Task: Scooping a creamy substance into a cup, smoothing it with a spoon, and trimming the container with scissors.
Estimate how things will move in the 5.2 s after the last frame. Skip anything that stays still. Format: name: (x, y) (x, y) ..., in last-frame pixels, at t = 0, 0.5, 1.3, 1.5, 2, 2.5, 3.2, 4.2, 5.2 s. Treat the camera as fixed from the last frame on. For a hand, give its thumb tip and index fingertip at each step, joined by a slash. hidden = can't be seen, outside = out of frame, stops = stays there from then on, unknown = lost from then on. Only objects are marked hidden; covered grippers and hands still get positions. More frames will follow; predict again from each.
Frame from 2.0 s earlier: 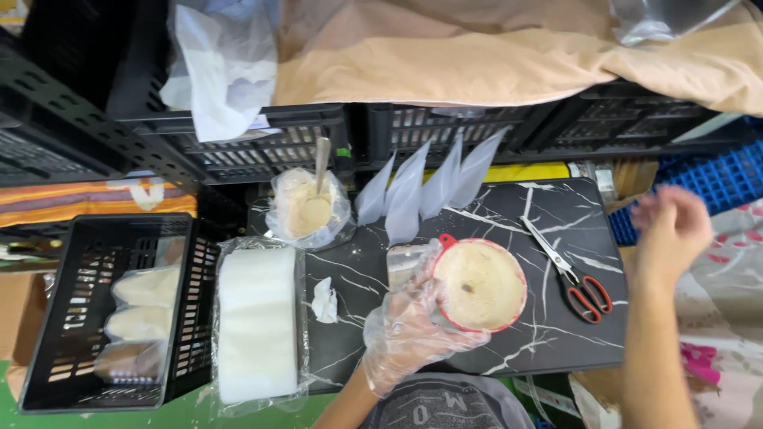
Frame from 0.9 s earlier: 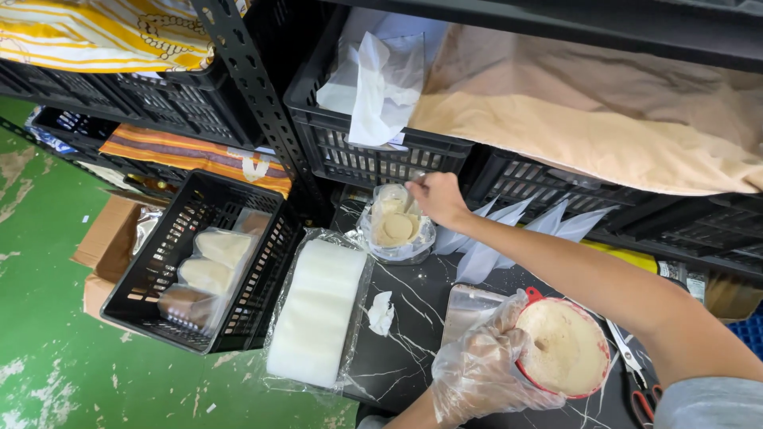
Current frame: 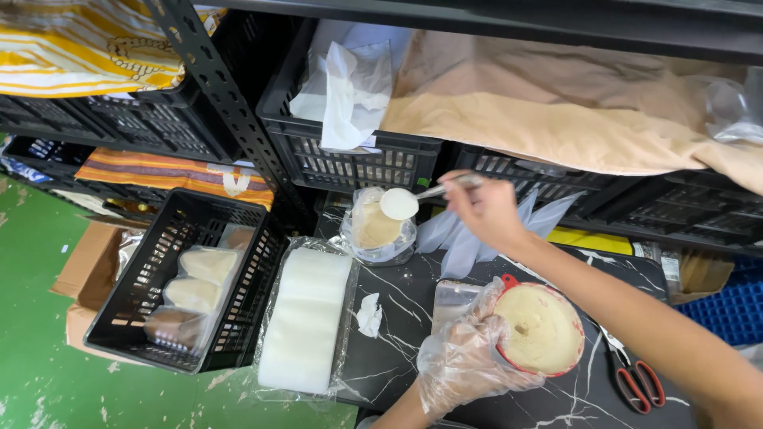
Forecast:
long metal spoon: (432, 192) (718, 312) (669, 394) (694, 421) (678, 397) (660, 376) (648, 376) (659, 396) (673, 406)
red plastic funnel: (536, 328) (529, 327) (532, 328) (536, 329) (532, 329) (527, 331) (525, 335) (528, 331) (519, 335)
clear and silver pouch: (457, 305) (471, 299) (488, 351) (492, 351) (491, 356) (483, 353) (479, 357) (482, 350) (473, 355)
left hand: (540, 379)/(497, 334) (536, 380)/(505, 305) (536, 375)/(513, 303) (542, 370)/(513, 299) (537, 377)/(506, 291) (533, 377)/(505, 333) (522, 382)/(498, 307) (529, 375)/(514, 302) (517, 381)/(498, 315)
right hand: (450, 188)/(443, 190) outside outside/(683, 423) outside outside/(680, 424) (690, 408)/(676, 407) outside/(673, 423) outside outside

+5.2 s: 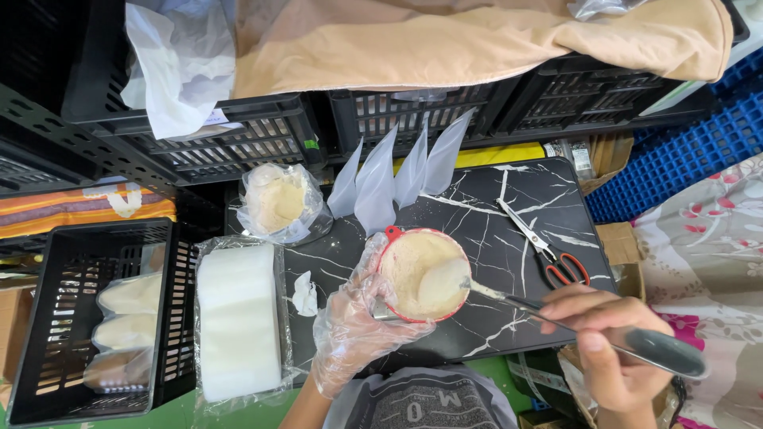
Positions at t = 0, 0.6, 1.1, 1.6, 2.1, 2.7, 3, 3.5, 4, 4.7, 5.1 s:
long metal spoon: (536, 310) (526, 284) (523, 287) (519, 284) (511, 285) (503, 283) (498, 291) (500, 294) (518, 290) (514, 268) (500, 254)
red plastic funnel: (423, 275) (423, 274) (420, 271) stops
left hand: (431, 320)/(398, 263) (431, 321)/(396, 265) (432, 314)/(395, 249) (428, 312)/(398, 245) (430, 313)/(385, 237) (448, 321)/(386, 268) (448, 304)/(375, 256) (445, 300)/(371, 239) (441, 304)/(393, 234) (438, 311)/(381, 233) (437, 310)/(383, 234)
right hand: (583, 328)/(575, 328) (572, 291)/(588, 290) (560, 296)/(580, 290) (556, 297)/(575, 292) (544, 298)/(562, 292) (534, 295)/(553, 292) (531, 306)/(550, 303) (540, 308)/(560, 305) (553, 296)/(573, 296) (540, 259)/(556, 265) (532, 238)/(547, 238)

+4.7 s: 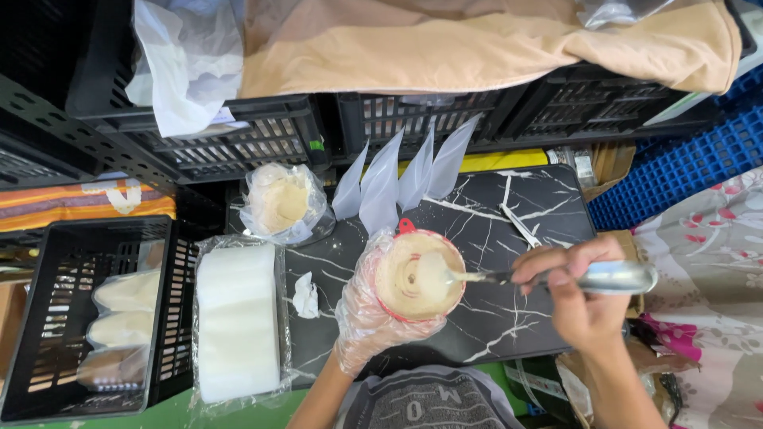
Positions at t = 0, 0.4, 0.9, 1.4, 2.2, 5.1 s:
long metal spoon: (525, 278) (510, 263) (505, 254) (528, 257) (509, 275) (504, 316)
left hand: (444, 319)/(388, 238) (443, 317)/(390, 239) (444, 317)/(401, 238) (443, 311)/(411, 239) (446, 311)/(395, 240) (449, 310)/(403, 225)
right hand: (552, 269)/(568, 276) (544, 248)/(559, 249) (544, 236)/(559, 238) (580, 243)/(597, 246) (567, 275)/(574, 275) (561, 343)/(580, 337)

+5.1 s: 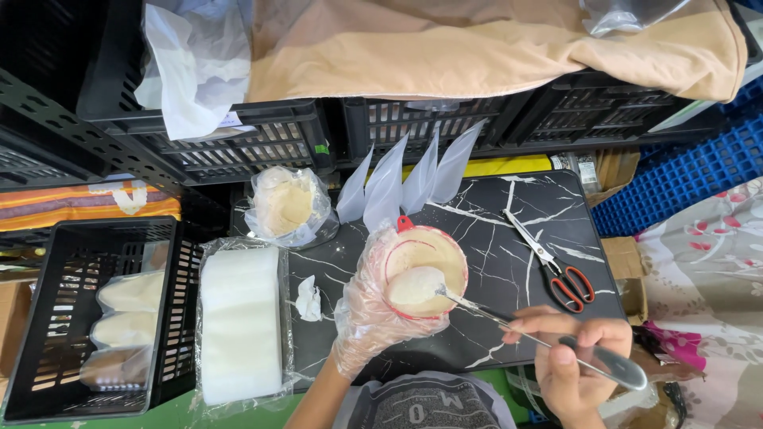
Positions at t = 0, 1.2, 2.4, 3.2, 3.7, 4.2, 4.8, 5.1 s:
long metal spoon: (507, 322) (519, 269) (551, 267) (549, 302) (526, 289) (525, 292) (517, 294) (519, 289)
left hand: (452, 315)/(407, 230) (442, 318)/(397, 239) (452, 318)/(412, 240) (443, 318)/(397, 236) (446, 324)/(405, 242) (447, 320)/(400, 242) (447, 320)/(406, 244) (449, 320)/(415, 248)
right hand: (565, 349)/(584, 344) (580, 266)/(596, 263) (600, 270)/(634, 268) (594, 304)/(625, 299) (581, 284)/(603, 283) (586, 295)/(599, 300) (574, 309)/(591, 308) (579, 306)/(591, 304)

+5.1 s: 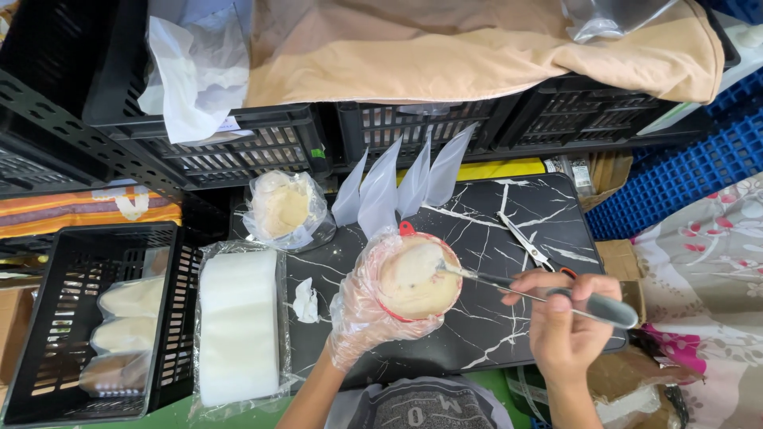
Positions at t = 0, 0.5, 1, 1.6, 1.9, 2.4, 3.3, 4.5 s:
long metal spoon: (507, 284) (505, 294) (499, 301) (499, 300) (512, 316) (479, 334) (508, 298) (495, 266)
left hand: (440, 315)/(406, 246) (441, 317)/(410, 250) (436, 318)/(387, 247) (436, 319)/(387, 246) (439, 312)/(399, 246) (446, 323)/(391, 265) (444, 313)/(405, 239) (441, 318)/(402, 245)
right hand: (564, 297)/(576, 297) (561, 305)/(574, 304) (556, 315)/(570, 312) (550, 317)/(567, 314) (558, 352)/(584, 351) (511, 356)/(530, 358) (559, 297)/(576, 295) (560, 255)/(555, 259)

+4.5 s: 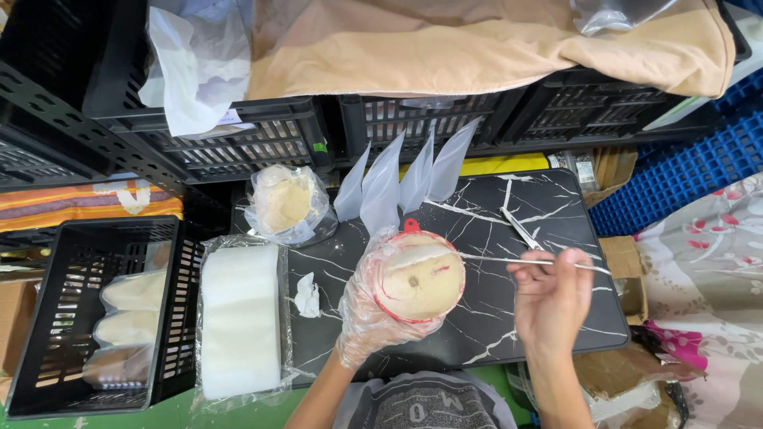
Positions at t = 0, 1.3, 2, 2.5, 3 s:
long metal spoon: (498, 260) (506, 294) (496, 301) (503, 300) (502, 300)
left hand: (444, 312)/(405, 238) (442, 312)/(403, 237) (438, 309)/(395, 235) (390, 243)/(420, 238) (387, 241)/(426, 251)
right hand: (564, 250)/(560, 254) (554, 306)/(575, 303) (547, 329)/(567, 318) (560, 331)/(578, 321) (560, 325)/(576, 316)

